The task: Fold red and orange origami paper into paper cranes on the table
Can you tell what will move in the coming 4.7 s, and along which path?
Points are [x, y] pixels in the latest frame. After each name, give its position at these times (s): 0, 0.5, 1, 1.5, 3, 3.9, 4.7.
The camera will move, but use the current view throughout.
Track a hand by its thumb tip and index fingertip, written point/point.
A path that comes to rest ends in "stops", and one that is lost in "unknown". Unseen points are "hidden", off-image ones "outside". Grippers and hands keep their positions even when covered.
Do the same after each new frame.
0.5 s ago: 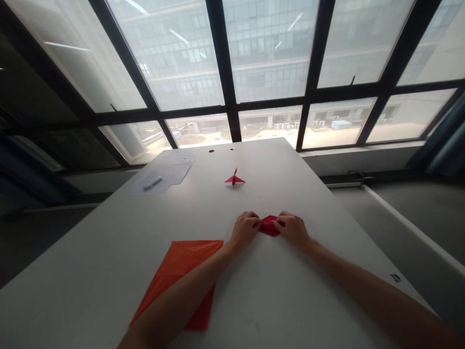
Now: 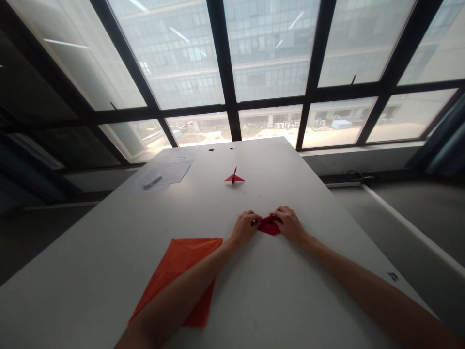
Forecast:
left hand: [261, 222]/[264, 220] [267, 230]/[270, 215] [267, 237]/[263, 216] [262, 223]/[264, 224] [263, 221]/[271, 220] [263, 224]/[268, 224] [261, 243]/[248, 224]
right hand: [275, 218]/[269, 216] [274, 229]/[270, 224] [273, 225]/[270, 223] [273, 226]/[270, 227] [272, 222]/[271, 218] [273, 223]/[270, 225] [274, 223]/[273, 224]

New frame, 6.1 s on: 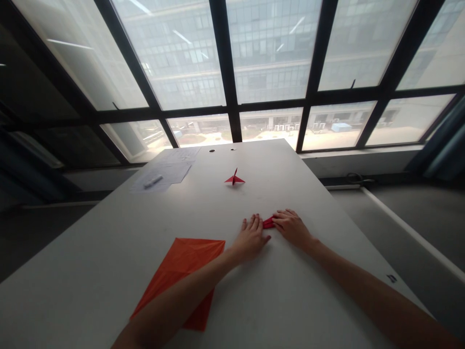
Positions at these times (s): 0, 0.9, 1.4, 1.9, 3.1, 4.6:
partly folded red origami paper: [268, 223] [269, 223] [270, 222] [260, 212] [271, 216] [272, 217]
left hand: [269, 235]/[265, 220] [269, 226]/[265, 209] [270, 221]/[274, 222] [263, 217]/[264, 218] [270, 221]/[265, 216] [273, 226]/[271, 223]
right hand: [276, 224]/[270, 224] [273, 219]/[277, 206] [272, 217]/[272, 214] [267, 225]/[267, 231] [272, 219]/[273, 219] [273, 217]/[274, 216]

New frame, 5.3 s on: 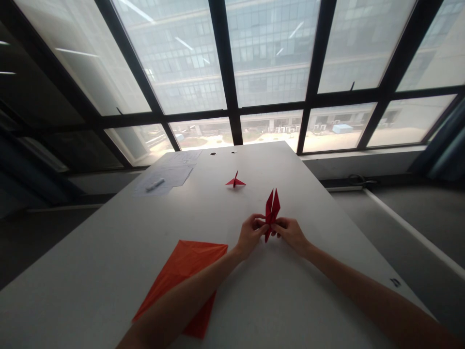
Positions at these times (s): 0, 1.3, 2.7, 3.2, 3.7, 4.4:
partly folded red origami paper: [272, 213] [271, 223] stops

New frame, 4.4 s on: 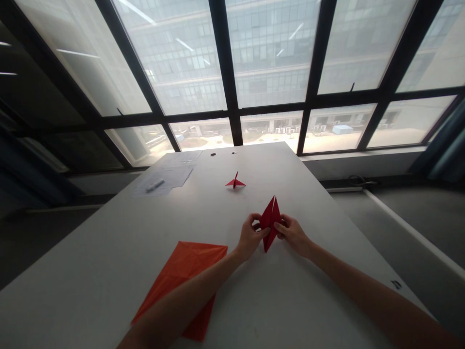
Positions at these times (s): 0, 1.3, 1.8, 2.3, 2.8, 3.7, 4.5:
partly folded red origami paper: [271, 223] [273, 221] [272, 225] [272, 224] [270, 227] [270, 223] [271, 235]
left hand: [271, 228]/[262, 220] [271, 227]/[272, 225] [273, 227]/[276, 224] [271, 227]/[273, 225] [268, 223]/[270, 222] [259, 217]/[255, 211] [268, 229]/[270, 225]

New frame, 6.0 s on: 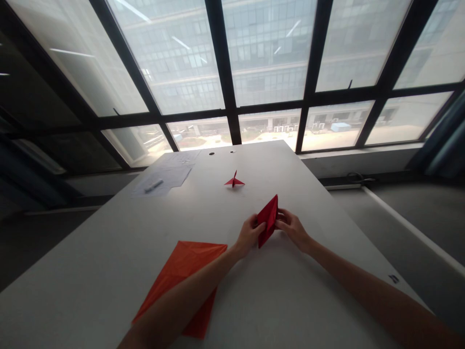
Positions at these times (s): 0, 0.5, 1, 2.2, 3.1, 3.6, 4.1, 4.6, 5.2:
partly folded red origami paper: [267, 220] [267, 224] [271, 231] [271, 226] [274, 218] [274, 217] [274, 224] [275, 219] [270, 221]
left hand: [267, 221]/[266, 220] [263, 218]/[263, 213] [268, 222]/[269, 221] [265, 220]/[261, 221] [270, 225]/[268, 226] [269, 223]/[268, 222] [272, 227]/[268, 213] [270, 223]/[268, 214] [271, 227]/[265, 209]
right hand: [275, 220]/[272, 210] [275, 222]/[270, 215] [273, 223]/[269, 219] [275, 218]/[278, 220] [279, 215]/[283, 218] [278, 216]/[283, 217] [276, 219]/[276, 214] stops

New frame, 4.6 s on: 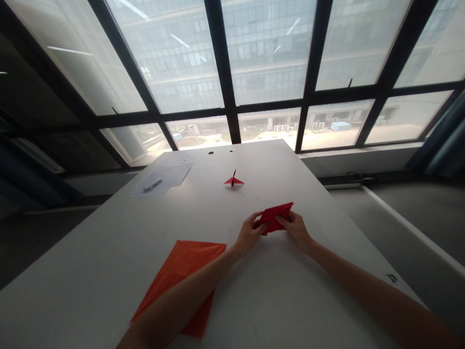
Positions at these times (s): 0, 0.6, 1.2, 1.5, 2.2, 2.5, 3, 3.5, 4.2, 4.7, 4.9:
partly folded red origami paper: [275, 218] [269, 220] [268, 230] [264, 226] [270, 225] [270, 228] [272, 236] [274, 236] [272, 232] stops
left hand: [269, 222]/[267, 213] [270, 226]/[264, 208] [271, 225]/[272, 221] [267, 220]/[262, 220] [266, 221]/[265, 217] [268, 222]/[262, 209] [264, 217]/[267, 223] [258, 214]/[261, 217] [272, 239]/[276, 237] [267, 233]/[270, 235] [264, 233]/[264, 236]
right hand: [277, 216]/[276, 212] [275, 219]/[275, 214] [273, 221]/[274, 220] [275, 217]/[273, 219] [274, 221]/[275, 216] [273, 222]/[272, 218] [271, 227]/[272, 227] [273, 228]/[270, 227] [274, 240]/[273, 238] [277, 232]/[276, 236] [277, 232]/[276, 236]

